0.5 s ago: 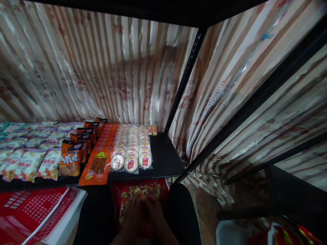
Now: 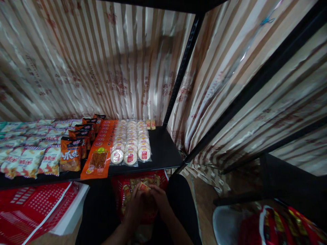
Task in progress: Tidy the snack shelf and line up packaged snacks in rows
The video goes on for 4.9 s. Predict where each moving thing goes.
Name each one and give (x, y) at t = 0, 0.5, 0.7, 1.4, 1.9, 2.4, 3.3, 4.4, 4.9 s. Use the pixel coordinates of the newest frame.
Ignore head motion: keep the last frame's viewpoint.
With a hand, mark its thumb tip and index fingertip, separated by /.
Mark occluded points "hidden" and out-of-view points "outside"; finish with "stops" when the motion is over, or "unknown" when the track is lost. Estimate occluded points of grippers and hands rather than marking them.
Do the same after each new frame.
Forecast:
small yellow snack packet with red label: (145, 188) (149, 191) (150, 190) (151, 184) (153, 177) (157, 174) (159, 164) (164, 157) (164, 156)
left hand: (141, 199)/(146, 194) (139, 197)/(143, 190) (140, 197)/(143, 190) (146, 193)/(147, 188) (149, 186)/(150, 186) (154, 178)/(153, 182) (158, 168)/(156, 171) (161, 164)/(161, 163) (162, 163)/(162, 161)
right hand: (149, 188)/(147, 188) (155, 187)/(152, 188) (156, 186)/(153, 187) (154, 175)/(150, 172) (153, 167)/(153, 165) (157, 164)/(157, 166) (162, 164)/(162, 161) (166, 162)/(166, 158) (167, 161)/(166, 156)

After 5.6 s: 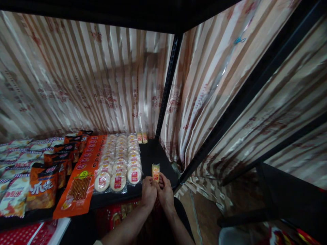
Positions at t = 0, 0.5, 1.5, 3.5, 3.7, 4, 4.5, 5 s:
small yellow snack packet with red label: (156, 174) (155, 170) (155, 166) (153, 140) (153, 137) (151, 136) stops
left hand: (152, 182)/(154, 180) (151, 177)/(155, 177) (153, 172)/(155, 170) unknown
right hand: (156, 181)/(158, 174) (155, 177)/(157, 171) (157, 174)/(157, 167) (154, 146)/(156, 140) (153, 144)/(156, 138) (152, 142)/(154, 136) (152, 142)/(151, 135) (152, 141)/(150, 136)

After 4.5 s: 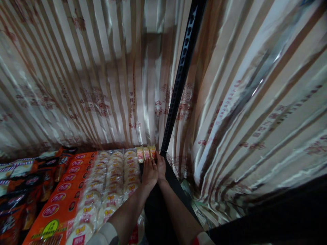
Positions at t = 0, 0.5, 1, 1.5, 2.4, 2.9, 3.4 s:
left hand: (153, 164)/(153, 160) (154, 165)/(153, 160) (153, 164)/(153, 160) (153, 165)/(153, 160) (158, 170)/(157, 165) (170, 190)/(174, 182) outside

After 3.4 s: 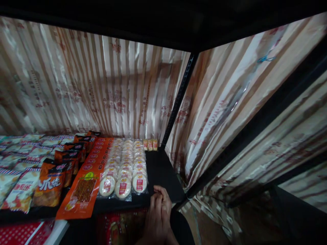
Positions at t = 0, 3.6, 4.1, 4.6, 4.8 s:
small yellow snack packet with red label: hidden hidden hidden (132, 239) (137, 232)
left hand: (161, 207)/(162, 196) (128, 239)/(126, 237) (125, 235)/(122, 244) (126, 232)/(128, 243) (130, 231)/(134, 230)
right hand: (157, 198)/(154, 192) outside outside outside (139, 237)/(133, 234)

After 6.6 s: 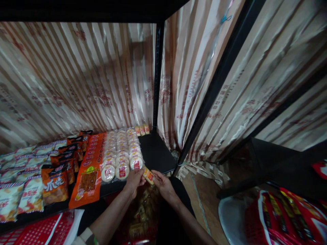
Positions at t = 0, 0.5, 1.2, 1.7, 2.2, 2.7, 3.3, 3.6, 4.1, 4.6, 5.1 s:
small yellow snack packet with red label: (148, 176) (154, 163) (155, 149) (154, 145) (155, 140) (155, 134) (152, 128) stops
left hand: (146, 167)/(144, 174) (153, 155)/(150, 161) (155, 144)/(153, 148) (154, 141)/(152, 144) (148, 139)/(150, 135) (149, 136)/(150, 132) stops
right hand: (152, 177)/(150, 172) (154, 169)/(154, 162) (155, 152)/(156, 148) (155, 149)/(155, 144) (156, 143)/(158, 139) (156, 137)/(157, 134) (154, 131)/(155, 128) (153, 130)/(153, 127) (153, 132)/(152, 128) (153, 132)/(152, 130) (154, 132)/(152, 131)

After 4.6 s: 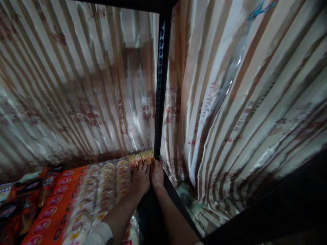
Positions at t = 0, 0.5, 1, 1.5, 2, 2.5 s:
left hand: (148, 174)/(149, 165) (147, 175)/(149, 166) (150, 176)/(152, 167) (152, 201)/(155, 187) outside/(159, 222) outside
right hand: (154, 165)/(152, 161) (154, 165)/(151, 162) (155, 169)/(151, 165) (158, 191)/(153, 183) (162, 232)/(153, 219) outside

